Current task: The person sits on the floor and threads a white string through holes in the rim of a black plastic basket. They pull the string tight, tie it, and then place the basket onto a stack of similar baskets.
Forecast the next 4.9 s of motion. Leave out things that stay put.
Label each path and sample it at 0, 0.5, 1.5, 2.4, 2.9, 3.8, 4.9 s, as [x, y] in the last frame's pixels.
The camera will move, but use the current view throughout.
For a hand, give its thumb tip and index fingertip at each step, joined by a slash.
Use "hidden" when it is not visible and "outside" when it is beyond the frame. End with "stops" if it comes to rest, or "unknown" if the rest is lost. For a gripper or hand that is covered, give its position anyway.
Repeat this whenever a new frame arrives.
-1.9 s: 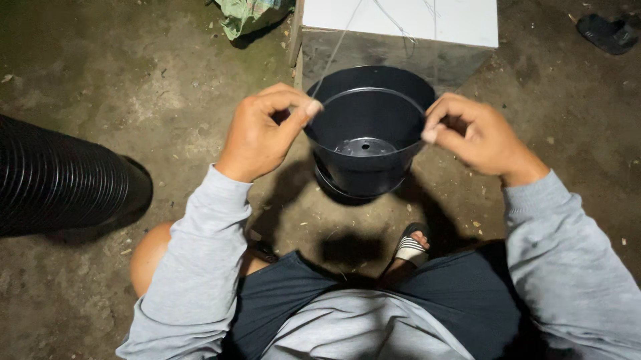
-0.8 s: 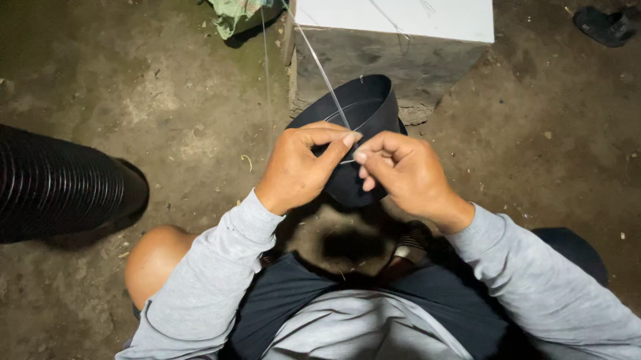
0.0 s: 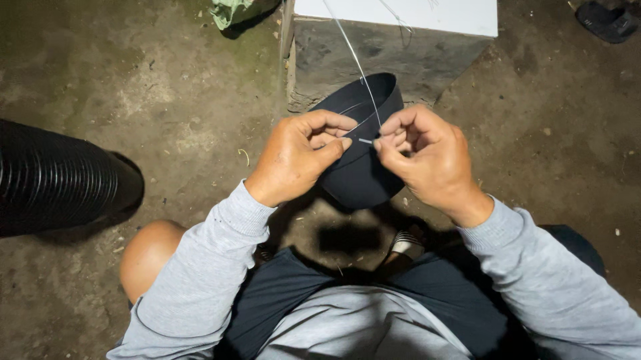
black plastic pot: [359, 140] [360, 142] [357, 120] [359, 115] [355, 124] [351, 121] [355, 126]
thin wire hanger: [355, 55] [342, 59] [300, 59] [327, 62] [352, 58] [360, 58] [364, 56]
left hand: [345, 146]/[352, 129] [350, 148]/[358, 132] [356, 133]/[362, 127] [361, 156]/[361, 154] [370, 150]/[362, 136] [368, 139]/[366, 135] [369, 150]/[370, 143]
right hand: [378, 147]/[384, 136] [377, 137]/[383, 129] [364, 141]/[368, 133] [370, 161]/[379, 154] [380, 161]/[378, 141] [364, 156]/[379, 153] [376, 175]/[371, 156]

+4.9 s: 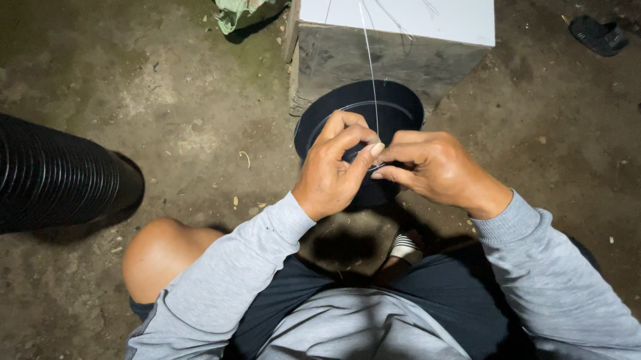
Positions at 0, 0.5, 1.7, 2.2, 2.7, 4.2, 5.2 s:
black plastic pot: [361, 128] [355, 118] [259, 213] [224, 233] outside outside hidden
thin wire hanger: [371, 60] [322, 125] [283, 146] [46, 185] hidden hidden hidden
left hand: [374, 151]/[375, 144] [306, 68]/[254, 33] [268, 91]/[252, 57] outside [117, 96]/[109, 87] [202, 126]/[187, 110] [251, 124]/[241, 97]
right hand: [380, 176]/[375, 157] [361, 184]/[359, 173] [392, 157]/[388, 101] [334, 235]/[305, 227] [8, 116]/outside outside [403, 29]/[400, 26]

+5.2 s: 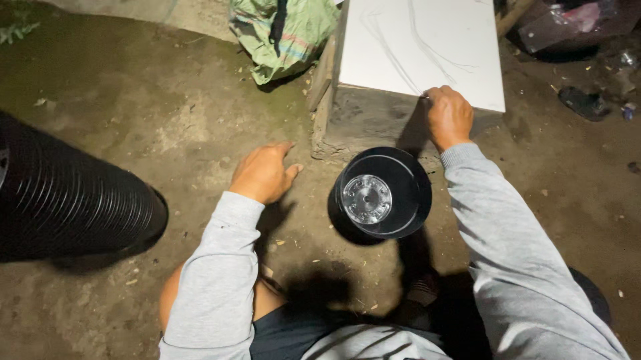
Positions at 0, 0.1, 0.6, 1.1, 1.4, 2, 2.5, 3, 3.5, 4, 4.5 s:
thin wire hanger: [393, 58] [397, 65] [418, 190] [419, 192] [419, 206] [423, 202] [421, 199] [424, 196] [422, 182] [422, 198] [376, 153]
left hand: [299, 166]/[291, 142] [317, 156]/[315, 134] [408, 194]/[409, 193] [412, 192]/[413, 191] [413, 194]/[412, 197] [416, 189]/[415, 194] [411, 185]/[410, 187] [413, 186]/[413, 187] [406, 193]/[404, 189] [410, 179]/[415, 184] [367, 130]/[376, 127]
right hand: [430, 96]/[427, 93] [425, 98]/[426, 93] [428, 180]/[424, 178] [421, 184]/[412, 185] [422, 184]/[419, 190] [424, 182]/[420, 188] [425, 183]/[423, 184] [423, 186]/[423, 179] [425, 181]/[417, 174] [423, 175]/[422, 161] [372, 250]/[368, 252]

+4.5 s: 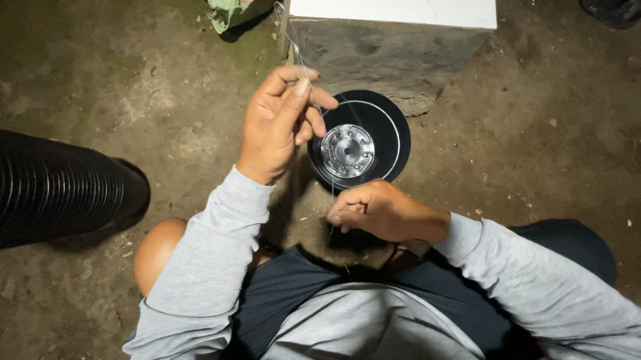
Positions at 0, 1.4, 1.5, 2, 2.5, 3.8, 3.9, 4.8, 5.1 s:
black plastic pot: [359, 141] [350, 139] [350, 139] [351, 125] [369, 143] [349, 127] [349, 127] [347, 126] [340, 121]
thin wire hanger: [316, 110] [442, 47] [439, 47] [414, 50] [388, 43] [369, 46] [362, 49] [376, 49] [388, 48]
left hand: [300, 83]/[314, 77] [382, 181]/[373, 184] [381, 179]/[373, 184] [378, 158]/[378, 152] [354, 134]/[356, 128] [365, 141]/[370, 127] [364, 144]/[369, 128] [370, 145]/[371, 132] [379, 139]/[367, 121]
right hand: [337, 218]/[334, 220] [417, 117]/[424, 104] [414, 119]/[419, 106] [427, 108]/[427, 102] [394, 125]/[398, 117] [394, 133]/[394, 123] [392, 132]/[392, 124] [389, 135]/[395, 136] [381, 136]/[395, 143]

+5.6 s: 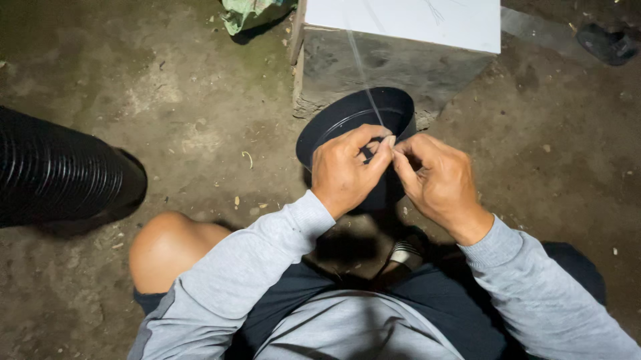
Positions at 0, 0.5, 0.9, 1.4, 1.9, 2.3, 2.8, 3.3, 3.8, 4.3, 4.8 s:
thin wire hanger: [359, 60] [419, 58] [401, 49] [427, 59] [413, 54] [433, 55] [426, 63] [435, 63] [437, 57] [437, 47] [432, 35]
left hand: [391, 142]/[385, 132] [393, 151]/[392, 143] [387, 163]/[383, 161] [386, 163]/[387, 158] [386, 153]/[380, 142] [386, 143]/[385, 144] [388, 142]/[385, 139] [394, 148]/[392, 144] [389, 144]/[386, 139] [399, 176]/[392, 140] [385, 170]/[393, 135]
right hand: [393, 152]/[401, 153] [400, 160]/[401, 138] [394, 171]/[404, 159] [395, 165]/[402, 155] [401, 160]/[394, 146] [396, 157]/[395, 156] [392, 165]/[393, 163] [386, 150]/[396, 148] [388, 169]/[386, 159] [391, 159]/[391, 151] [495, 124]/[471, 113]

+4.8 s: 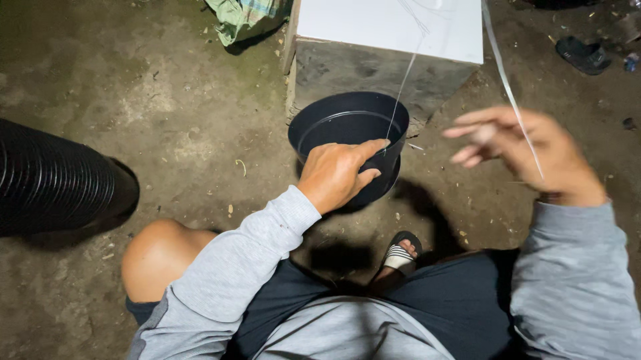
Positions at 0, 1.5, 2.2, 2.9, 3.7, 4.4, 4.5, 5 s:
black plastic pot: [351, 140] [360, 146] [381, 147] [394, 134] [392, 167] [387, 177] stops
thin wire hanger: [419, 48] [421, 47] [407, 46] [430, 59] [378, 67] [364, 68] stops
left hand: [377, 175]/[384, 141] [374, 176]/[381, 152] [331, 168]/[339, 157] [345, 121]/[345, 91] [374, 146]/[373, 132] [381, 149]/[382, 139] stops
right hand: [480, 131]/[457, 120] [496, 117]/[499, 117] [478, 121]/[476, 124] [434, 145]/[433, 146] [421, 128]/[428, 128] [404, 134]/[413, 135] stops

